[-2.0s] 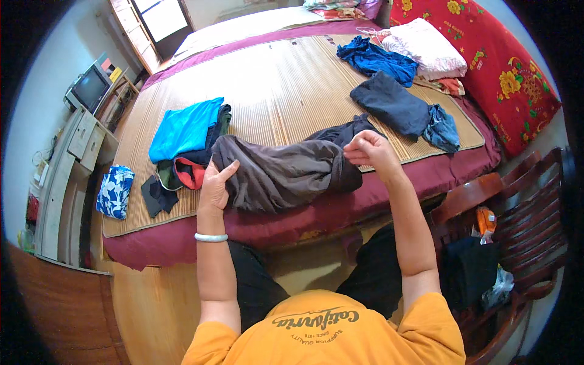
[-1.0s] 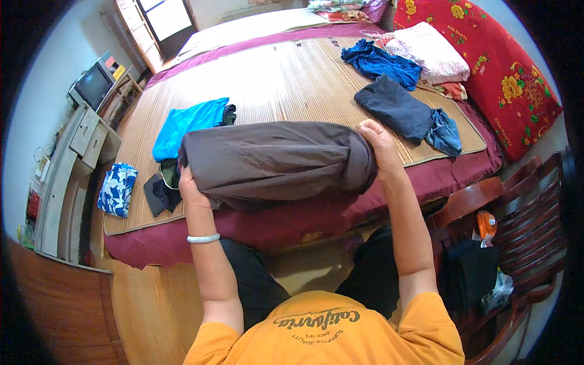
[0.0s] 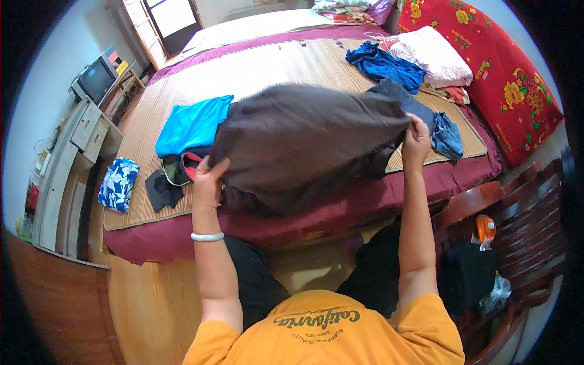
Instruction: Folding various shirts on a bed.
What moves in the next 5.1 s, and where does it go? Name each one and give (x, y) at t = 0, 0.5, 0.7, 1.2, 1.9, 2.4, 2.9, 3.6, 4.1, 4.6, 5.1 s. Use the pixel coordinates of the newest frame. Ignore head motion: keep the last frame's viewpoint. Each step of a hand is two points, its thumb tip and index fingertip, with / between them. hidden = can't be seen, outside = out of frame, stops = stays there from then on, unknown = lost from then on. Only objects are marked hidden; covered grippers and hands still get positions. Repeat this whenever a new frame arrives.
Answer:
dark gray garment: (301, 146) (320, 182) (315, 183) (316, 182) (331, 179) (333, 177) (326, 180) (329, 182) (328, 181) (323, 179) (323, 175)
left hand: (225, 160)/(224, 148) (262, 187)/(266, 181) (260, 183)/(261, 178) (258, 184)/(252, 182) (280, 215)/(274, 185) (293, 206)/(292, 189) (300, 180)/(292, 175) (317, 170)/(309, 167) (309, 166)/(310, 171) (300, 170)/(296, 166) (268, 162)/(267, 152)
right hand: (408, 125)/(406, 117) (382, 135)/(381, 134) (359, 167)/(363, 161) (392, 127)/(393, 129) (392, 128)/(390, 132) (392, 131)/(390, 134) (383, 128)/(387, 126) (345, 134)/(345, 136) (345, 139)/(343, 142) (344, 148)/(344, 149) (325, 198)/(322, 198)

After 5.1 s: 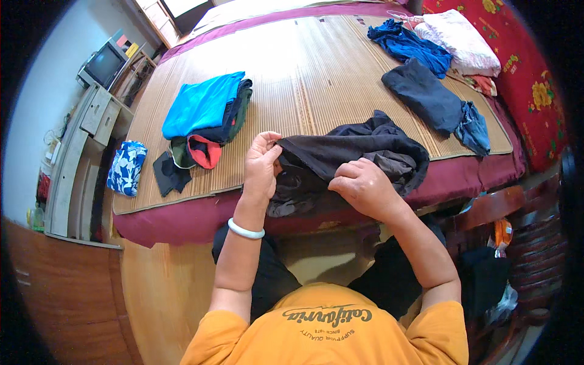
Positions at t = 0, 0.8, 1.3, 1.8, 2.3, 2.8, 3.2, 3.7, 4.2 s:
dark gray garment: (339, 162) (337, 165) (334, 168) (334, 168) (334, 167) (332, 168) (332, 167) (342, 163) (338, 147)
left hand: (280, 145)/(279, 135) (281, 145)/(283, 137) (284, 141)/(289, 139) (280, 140)/(285, 140) (291, 145)/(294, 142) (283, 145)/(285, 139) (274, 142)/(273, 137) (310, 169)/(299, 151) (303, 167)/(302, 146)
right hand: (341, 189)/(337, 188) (348, 174)/(346, 165) (359, 157)/(361, 154) (365, 146)/(364, 148) (366, 142)/(365, 145) (364, 139)/(363, 142) (361, 134)/(362, 134) (377, 176)/(380, 140) (357, 133)/(357, 123)

